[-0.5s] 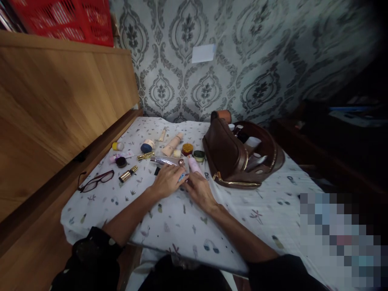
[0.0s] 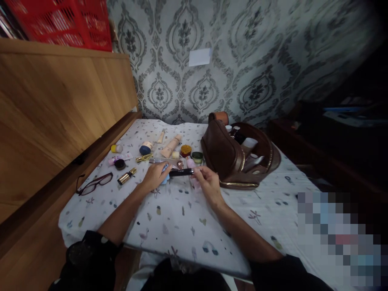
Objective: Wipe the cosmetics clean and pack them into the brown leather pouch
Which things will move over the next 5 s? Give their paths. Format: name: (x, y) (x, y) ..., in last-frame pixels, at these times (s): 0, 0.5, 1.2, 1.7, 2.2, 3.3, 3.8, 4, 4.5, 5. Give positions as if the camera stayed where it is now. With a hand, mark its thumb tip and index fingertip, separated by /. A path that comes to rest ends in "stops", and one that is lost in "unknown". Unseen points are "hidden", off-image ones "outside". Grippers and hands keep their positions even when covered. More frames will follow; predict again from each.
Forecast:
blue cleaning cloth: (166, 175) (172, 180) (171, 169) (165, 166) (163, 164) (160, 162) (174, 175) (174, 174) (167, 168) (173, 168)
black tube with silver cap: (181, 172) (187, 171) (186, 183) (182, 179) (181, 178) (179, 175) (180, 170) (177, 164) (182, 166) (179, 169)
left hand: (171, 165)/(170, 171) (178, 167)/(177, 175) (176, 165)/(176, 160) (171, 162)/(169, 170) (170, 160)/(166, 168) (165, 158)/(160, 164) (180, 174)/(185, 172) (179, 171)/(181, 171) (170, 159)/(168, 162) (173, 159)/(173, 159)
right hand: (193, 168)/(192, 173) (182, 176)/(181, 172) (184, 176)/(178, 181) (178, 185)/(177, 175) (185, 174)/(184, 185) (184, 173)/(180, 185) (185, 173)/(181, 186) (180, 178)/(179, 183) (182, 178)/(185, 176) (178, 182)/(182, 179)

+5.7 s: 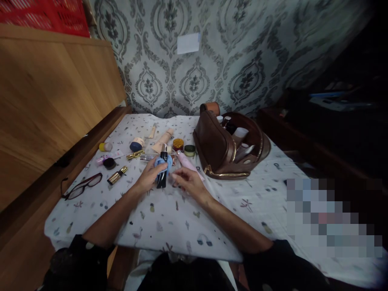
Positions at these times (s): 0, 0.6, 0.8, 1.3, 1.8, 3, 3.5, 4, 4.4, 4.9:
blue cleaning cloth: (165, 164) (173, 182) (172, 182) (168, 176) (169, 179) (174, 186) (195, 177) (224, 181) (237, 176) (237, 161)
black tube with silver cap: (162, 169) (173, 179) (179, 175) (171, 180) (177, 175) (188, 165) (218, 189) (271, 185) (284, 188) (324, 160)
left hand: (169, 163)/(169, 161) (178, 183)/(179, 180) (180, 185)/(178, 182) (178, 180)/(182, 172) (178, 183)/(178, 178) (183, 180)/(181, 180) (207, 168)/(204, 173) (231, 172)/(228, 183) (245, 175)/(244, 175) (235, 156)/(246, 147)
right hand: (170, 174)/(173, 176) (186, 163)/(186, 163) (195, 157)/(197, 160) (181, 170)/(173, 163) (189, 161)/(188, 159) (184, 169)/(180, 165) (222, 193)/(207, 190) (299, 190)/(286, 188) (321, 189)/(294, 183) (351, 161)/(345, 152)

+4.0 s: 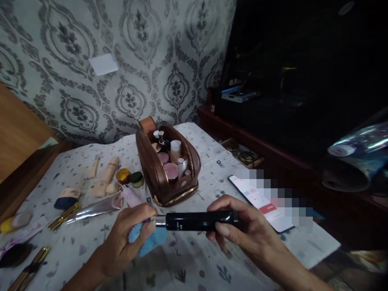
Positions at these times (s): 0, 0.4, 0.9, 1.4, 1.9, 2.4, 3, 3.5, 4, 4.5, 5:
blue cleaning cloth: (149, 236) (160, 222) (161, 196) (161, 196) (161, 197) (162, 196) (159, 201) (155, 204) (136, 224) (65, 217) (63, 229)
black tube with silver cap: (194, 221) (210, 212) (226, 172) (159, 139) (156, 141) (157, 147) hidden hidden hidden hidden hidden
left hand: (153, 220)/(158, 230) (168, 217)/(173, 211) (161, 188)/(169, 173) (162, 190)/(168, 171) (163, 191)/(168, 171) (163, 190)/(170, 170) (161, 194)/(168, 172) (159, 198)/(165, 176) (139, 217)/(142, 207) (59, 212)/(62, 203) (64, 220)/(66, 214)
right hand: (214, 223)/(210, 215) (236, 205)/(219, 198) (243, 169)/(237, 159) (158, 142)/(154, 139) (155, 145)/(149, 141) (161, 151)/(154, 147) (154, 147)/(155, 148) (157, 148)/(155, 149) (152, 145)/(151, 153) (118, 239)/(126, 246) (119, 234)/(116, 240)

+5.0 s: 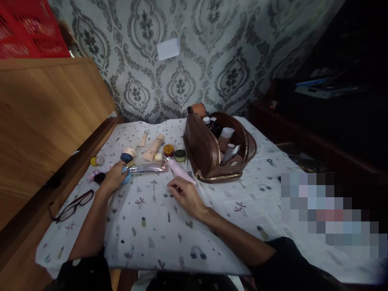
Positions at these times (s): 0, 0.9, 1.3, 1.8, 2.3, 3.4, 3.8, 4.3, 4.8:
blue cleaning cloth: (126, 175) (157, 179) (163, 180) (153, 179) (155, 179) (152, 182) (160, 180) (168, 185) (167, 183)
gold mascara tube: (129, 166) (169, 184) (171, 184) (166, 182) (169, 184) (168, 188) (167, 182) (176, 174) (178, 179)
left hand: (128, 169)/(127, 165) (157, 169)/(163, 168) (164, 173)/(165, 176) (155, 168)/(154, 176) (159, 174)/(160, 176) (157, 172)/(156, 180) (156, 168)/(161, 168) (173, 182)/(176, 174) (174, 184)/(174, 175)
right hand: (170, 187)/(168, 191) (170, 189)/(169, 183) (172, 188)/(172, 181) (171, 186)/(171, 181) (174, 187)/(173, 181) (172, 183)/(171, 192) (166, 192)/(169, 191) (169, 188)/(177, 185) (169, 192)/(173, 173)

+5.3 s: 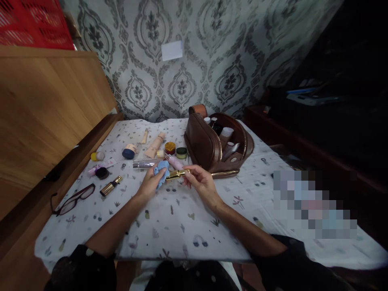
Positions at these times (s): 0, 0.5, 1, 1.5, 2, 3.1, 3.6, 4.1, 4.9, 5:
blue cleaning cloth: (162, 172) (160, 174) (207, 179) (228, 176) (211, 182) (175, 181) (191, 180) (227, 183) stops
gold mascara tube: (176, 175) (177, 174) (228, 173) (269, 173) (240, 182) (194, 172) (218, 173) (276, 139) (230, 153) (230, 154)
left hand: (169, 167)/(167, 164) (168, 162)/(164, 171) (219, 173)/(214, 175) (238, 179)/(232, 159) (222, 185)/(220, 175) (183, 172)/(179, 182) (205, 183)/(203, 172) (226, 185)/(236, 165) (222, 182)/(235, 160) (221, 183)/(234, 161)
right hand: (185, 172)/(182, 169) (186, 176)/(185, 174) (239, 183)/(239, 174) (281, 184)/(283, 171) (257, 184)/(248, 185) (198, 170)/(198, 171) (226, 170)/(225, 172) (284, 137)/(285, 129) (229, 155)/(228, 157) (230, 155)/(231, 159)

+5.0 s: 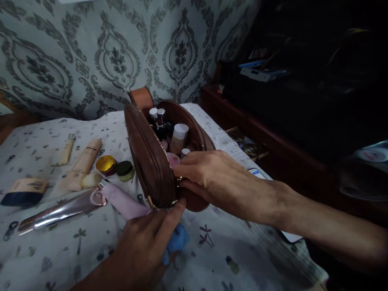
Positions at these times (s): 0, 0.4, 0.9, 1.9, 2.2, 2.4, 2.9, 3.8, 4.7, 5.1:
left hand: (172, 234)/(185, 197) (173, 233)/(187, 199) (173, 235)/(187, 199) (175, 234)/(185, 197) (173, 234)/(185, 197) (171, 234)/(184, 199) (170, 235)/(184, 198) (165, 237)/(183, 199) stops

